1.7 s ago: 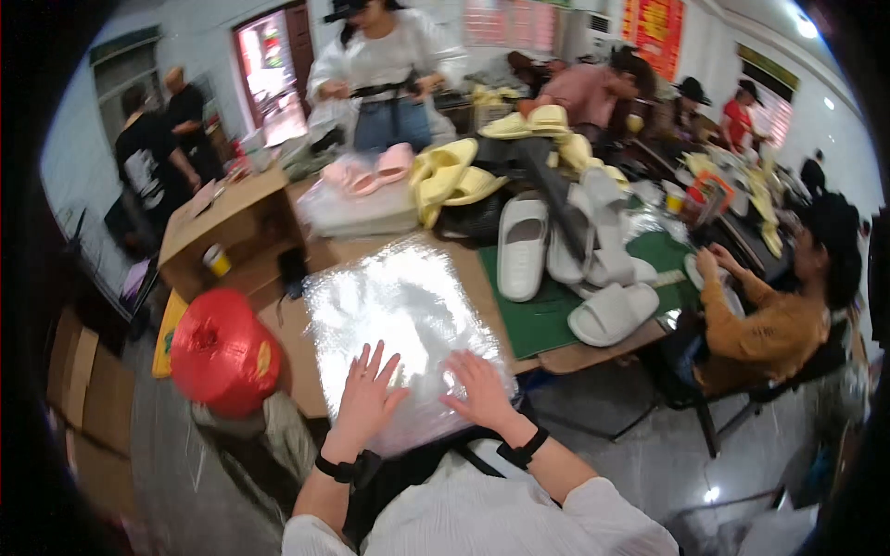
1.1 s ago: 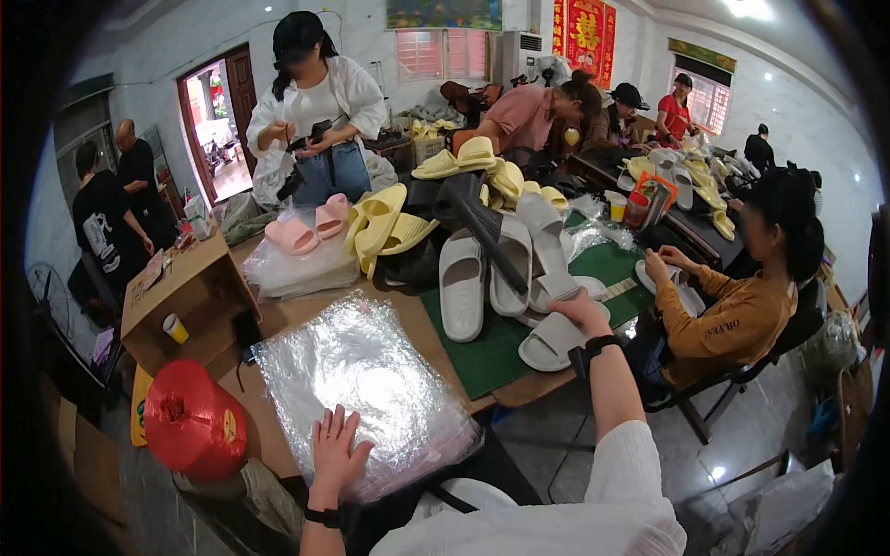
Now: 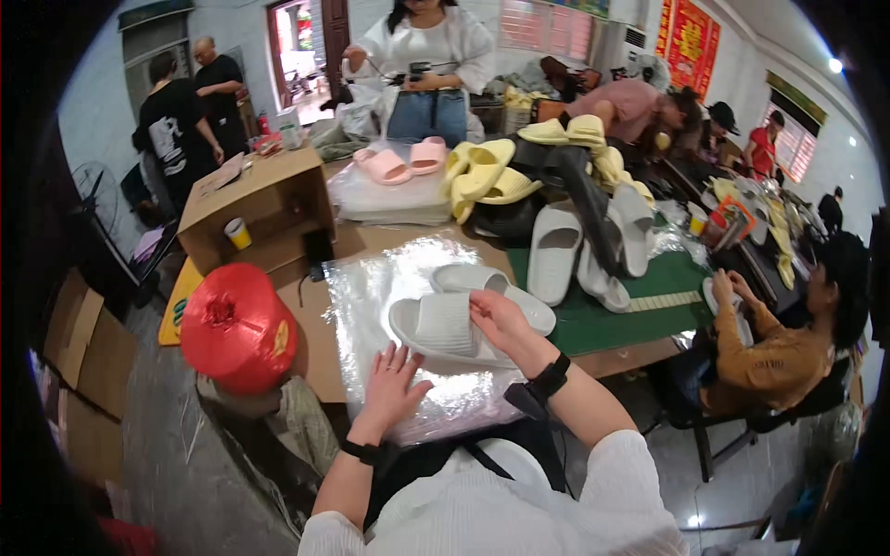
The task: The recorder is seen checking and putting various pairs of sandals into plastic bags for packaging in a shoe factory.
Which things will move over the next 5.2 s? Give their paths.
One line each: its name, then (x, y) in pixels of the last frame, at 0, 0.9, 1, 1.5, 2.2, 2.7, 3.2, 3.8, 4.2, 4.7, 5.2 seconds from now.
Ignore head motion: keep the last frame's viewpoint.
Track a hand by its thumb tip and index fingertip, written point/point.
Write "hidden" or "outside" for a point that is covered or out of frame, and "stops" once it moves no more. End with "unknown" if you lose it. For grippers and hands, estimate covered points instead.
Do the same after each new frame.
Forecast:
pair of light gray sandals: (466, 318) (452, 325) (451, 325) (461, 336) (459, 323) (454, 337) (466, 337) (533, 364) (562, 351) (580, 354) (571, 359)
left hand: (429, 383)/(418, 353) (390, 351)/(385, 347) (344, 287)/(341, 289) (274, 234)/(274, 238) (263, 220)/(263, 223) (341, 230)/(341, 235) outside (445, 407)/(446, 391) (435, 410)/(410, 357) (445, 406)/(436, 369) (440, 377)/(444, 358)
right hand: (473, 290)/(467, 288) (467, 316)/(466, 306) (471, 320)/(470, 310) (489, 354)/(481, 341) (493, 357)/(488, 345) (478, 345)/(478, 335) (492, 340)/(489, 331) (549, 370)/(558, 345) (576, 362)/(587, 340) (592, 370)/(612, 343) (585, 376)/(605, 341)

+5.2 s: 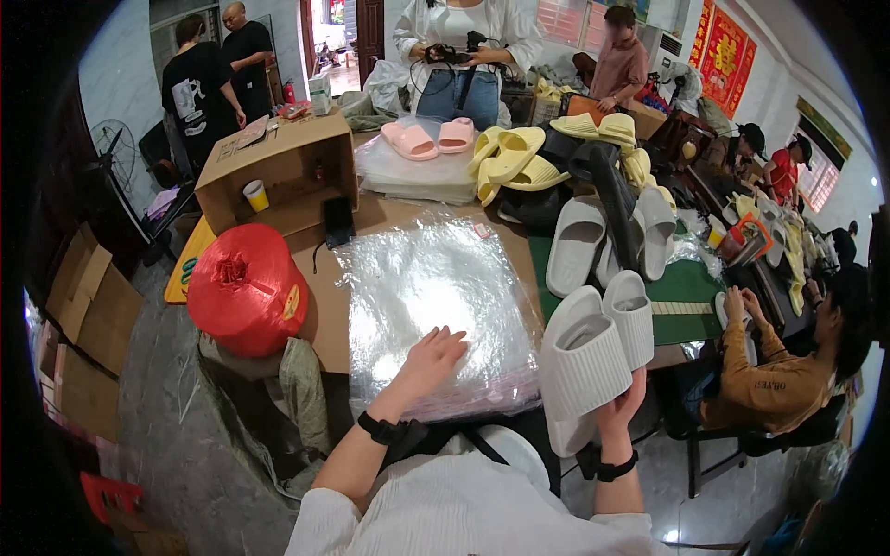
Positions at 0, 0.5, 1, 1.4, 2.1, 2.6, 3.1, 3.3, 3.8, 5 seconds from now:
pair of light gray sandals: (595, 354) (589, 366) (529, 388) (505, 379) (443, 292) (443, 307) stops
left hand: (459, 356)/(465, 338) (454, 356)/(459, 338) (447, 353)/(462, 338) (486, 388)/(512, 370) (449, 399)/(481, 385) (402, 371)/(382, 348) outside/(469, 540) outside (502, 518)/(574, 536) (522, 516)/(589, 543)
right hand: (605, 374)/(629, 342) (603, 377)/(621, 348) (531, 407)/(537, 390) (504, 383)/(509, 369) (441, 291)/(450, 285) (510, 423)/(507, 421) (486, 322)/(492, 326) (480, 328)/(488, 330) stops

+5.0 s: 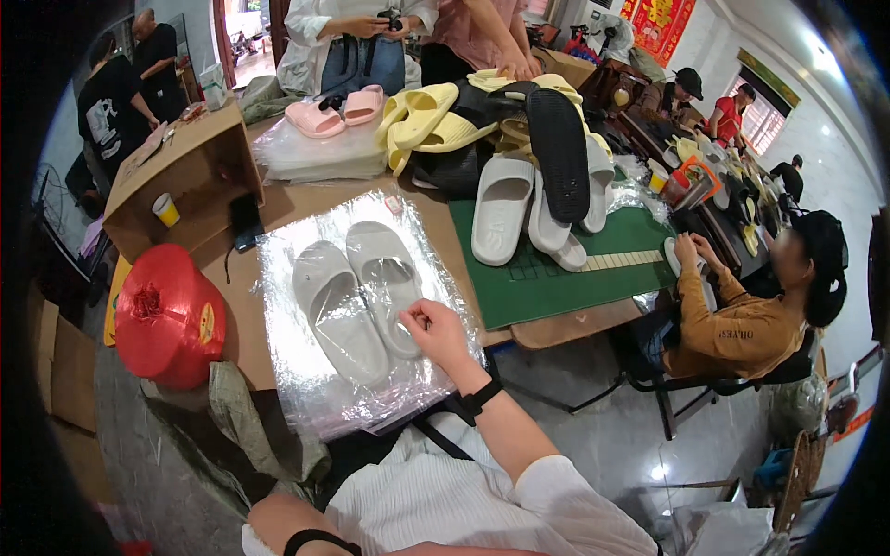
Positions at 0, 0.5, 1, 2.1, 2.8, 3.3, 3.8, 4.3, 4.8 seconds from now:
pair of light gray sandals: (359, 297) (359, 297) (359, 297) (359, 297) (359, 297) (357, 300) (355, 296) (355, 286) (375, 284)
clear plastic bag: (364, 313) (364, 313) (364, 313) (364, 313) (365, 312) (361, 299) (361, 307) (363, 299) (379, 289)
left hand: outside (311, 339)/(326, 334) (185, 199)/(195, 201) (324, 384)/(294, 348) (320, 397)/(320, 393) (299, 376)/(306, 376) (331, 392)/(328, 385) (332, 344)/(325, 335) (347, 363)/(346, 331)
right hand: (403, 316)/(412, 318) (412, 320)/(419, 320) (408, 324)/(415, 324) (437, 419)/(433, 404) (458, 359)/(463, 333) (466, 317)/(465, 314) (467, 334)/(465, 320) (412, 362)/(417, 356) (440, 333)/(457, 302)

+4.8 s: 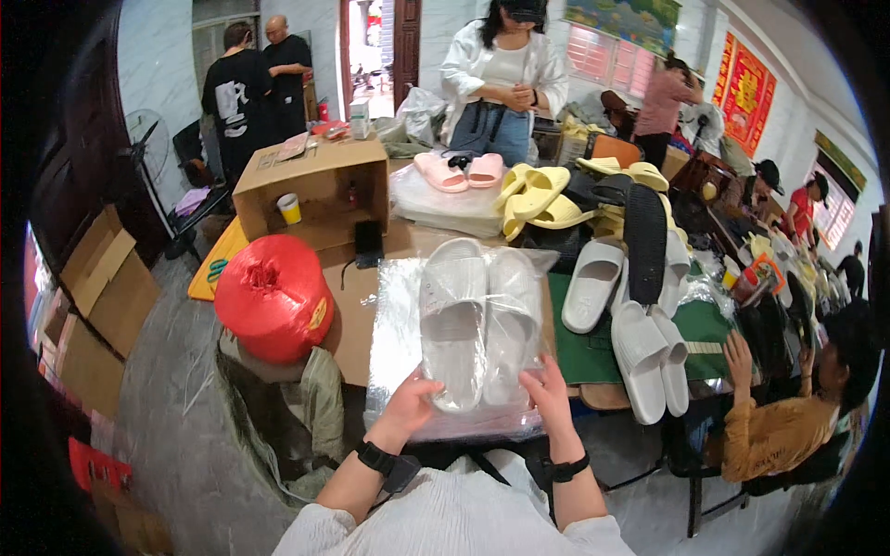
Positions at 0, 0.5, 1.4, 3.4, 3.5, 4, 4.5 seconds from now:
pair of light gray sandals: (480, 325) (408, 368) hidden hidden hidden hidden hidden
clear plastic bag: (480, 331) (413, 360) (308, 429) hidden hidden hidden hidden
left hand: (439, 381)/(443, 357) (376, 449)/(375, 416) (309, 449)/(301, 446) (456, 374)/(449, 346) (454, 375)/(447, 346) (442, 373)/(436, 345) unknown
right hand: (523, 377)/(541, 357) (461, 451)/(467, 420) (499, 396)/(504, 387) (483, 400)/(490, 389) (480, 401)/(487, 390) (469, 395)/(478, 384) unknown

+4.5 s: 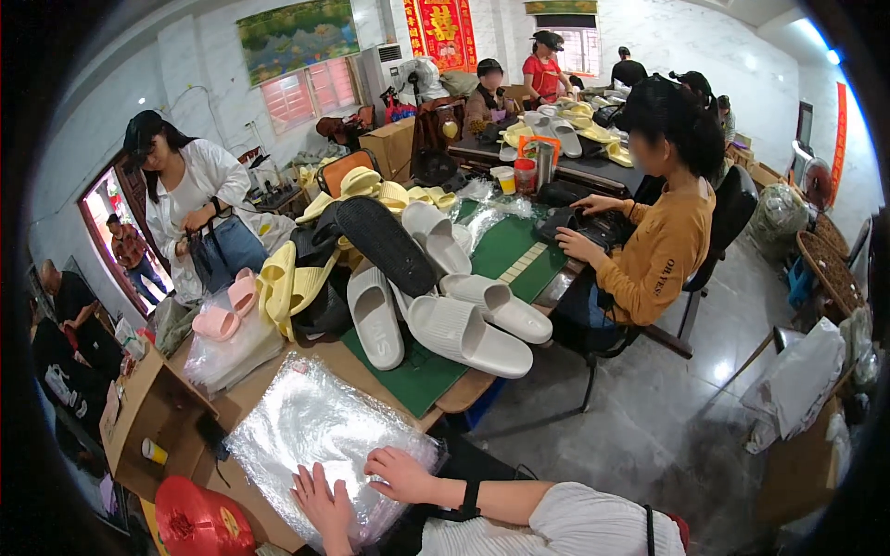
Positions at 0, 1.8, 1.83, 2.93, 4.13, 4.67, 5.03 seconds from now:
pair of light gray sandals: (480, 322) (480, 322) (480, 322) (480, 322) (456, 403) (430, 428) (435, 409)

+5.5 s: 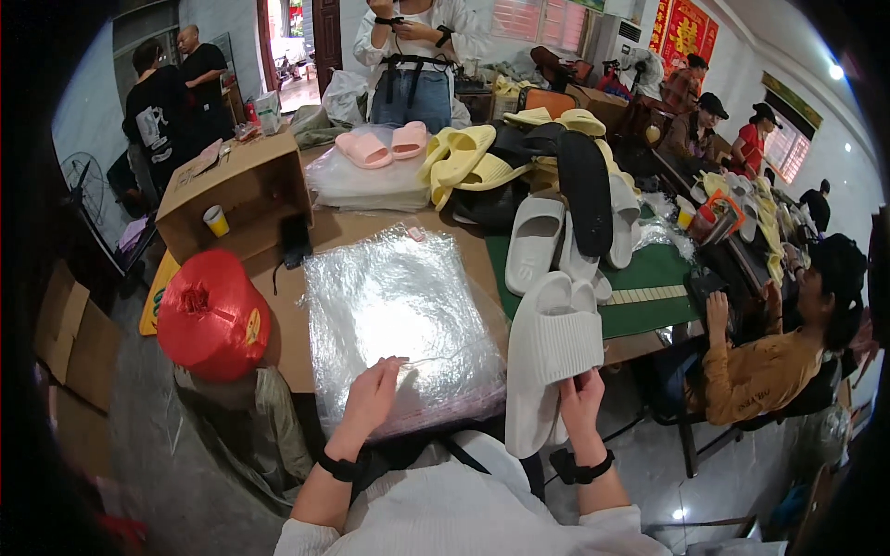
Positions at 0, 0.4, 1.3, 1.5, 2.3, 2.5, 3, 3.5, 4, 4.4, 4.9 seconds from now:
pair of light gray sandals: (553, 354) (535, 359) (488, 403) (496, 399) (435, 324) (430, 304) (423, 318) (423, 318) (423, 318) (418, 315) (420, 304)
clear plastic bag: (400, 329) (396, 330) (399, 325) (402, 328) (414, 326) (415, 322) (409, 339) (420, 336) (417, 340) (423, 335) (420, 315)
left hand: (396, 367)/(404, 365) (389, 369)/(396, 363) (397, 382)/(407, 362) (422, 399)/(433, 377) (470, 417)/(495, 405) (466, 420)/(486, 416) (355, 385)/(346, 365) (376, 403)/(378, 405) (363, 402)/(366, 395) (343, 389)/(349, 388) (329, 369)/(333, 367)
right hand: (562, 372)/(566, 363) (545, 388)/(550, 366) (503, 434)/(513, 421) (502, 426)/(513, 414) (446, 349)/(460, 350) (426, 314)/(444, 314) (465, 401)/(467, 381) (507, 364)/(511, 379) (512, 364)/(511, 364) (516, 341)/(513, 344) (525, 313)/(521, 310)

